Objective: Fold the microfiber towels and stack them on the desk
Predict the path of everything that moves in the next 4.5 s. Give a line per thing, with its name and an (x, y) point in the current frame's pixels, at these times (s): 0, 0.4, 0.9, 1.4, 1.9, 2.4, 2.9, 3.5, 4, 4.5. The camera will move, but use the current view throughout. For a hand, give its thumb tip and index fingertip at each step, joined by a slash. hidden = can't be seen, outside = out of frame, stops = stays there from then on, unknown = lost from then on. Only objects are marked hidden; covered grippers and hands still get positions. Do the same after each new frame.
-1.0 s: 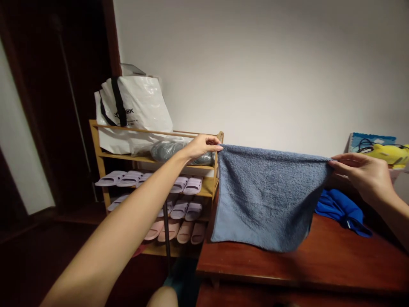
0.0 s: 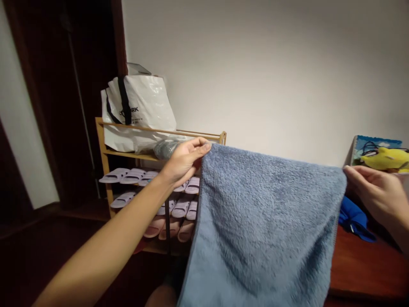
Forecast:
grey-blue microfiber towel: (265, 235) (254, 238) (248, 228) (249, 235) (250, 229) stops
right hand: (344, 172)/(337, 173) (288, 190)/(292, 199) (273, 201)/(275, 203) (264, 214)/(266, 207) (258, 221)/(260, 210) (267, 266)/(264, 243) (269, 253)/(266, 233) (275, 268)/(272, 244) (264, 246)/(264, 229) (250, 203)/(254, 196)

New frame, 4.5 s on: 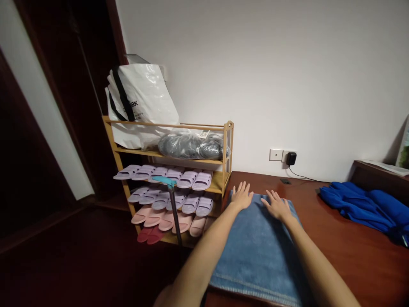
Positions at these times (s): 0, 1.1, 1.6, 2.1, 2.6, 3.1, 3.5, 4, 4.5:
grey-blue microfiber towel: (261, 237) (261, 237) (264, 239) (260, 218) (259, 204) (256, 190) stops
left hand: (253, 196)/(250, 187) (254, 211)/(249, 199) (248, 266)/(251, 239) (248, 256)/(250, 232) (255, 226)/(254, 211) (250, 205)/(250, 195) (249, 204)/(248, 196) (268, 194)/(265, 186) (273, 197)/(269, 190)
right hand: (262, 202)/(267, 194) (276, 213)/(280, 205) (283, 257)/(288, 236) (275, 247)/(284, 228) (266, 225)/(273, 211) (261, 204)/(268, 196) (272, 209)/(275, 200) (285, 210)/(286, 204) (339, 211)/(341, 212)

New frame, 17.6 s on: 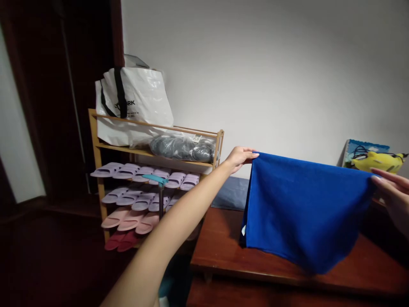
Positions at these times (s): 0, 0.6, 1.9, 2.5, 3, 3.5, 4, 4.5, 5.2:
grey-blue microfiber towel: (231, 194) (231, 194) (231, 194) (231, 194) (231, 194) (231, 194) (231, 194) (242, 190) (241, 231)
royal blue microfiber towel: (305, 209) (278, 194) (264, 193) (269, 179) (257, 229) (247, 233) (241, 230) (240, 235) (245, 291)
left hand: (262, 156)/(259, 153) (241, 143)/(241, 141) (228, 150)/(229, 149) (228, 140)/(226, 139) (215, 160)/(210, 159) (214, 191)/(212, 192) (214, 202)/(217, 200) (215, 206)/(220, 203) (197, 261)/(209, 246)
right hand: (370, 180)/(374, 172) (342, 166)/(339, 161) (312, 167)/(318, 165) (324, 156)/(330, 155) unknown

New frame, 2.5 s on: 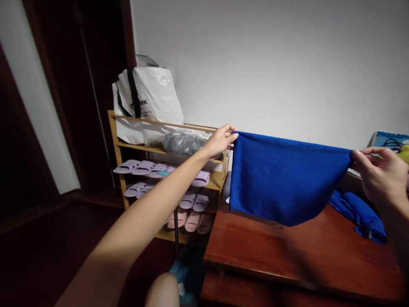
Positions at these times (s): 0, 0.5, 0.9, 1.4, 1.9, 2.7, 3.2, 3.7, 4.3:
grey-blue microfiber towel: (228, 186) (228, 186) (228, 186) (228, 186) (256, 186) (254, 229) (255, 216) stops
royal blue microfiber towel: (284, 177) (274, 232) (259, 231) (252, 227) (251, 232) (258, 290) (275, 263) (276, 225) (253, 219)
left hand: (239, 136)/(237, 134) (227, 158)/(222, 157) (225, 188)/(223, 189) (225, 198)/(228, 197) (226, 202)/(230, 199) (210, 256)/(221, 243) (203, 230)/(204, 231) (228, 156)/(226, 155) (229, 184)/(229, 183)

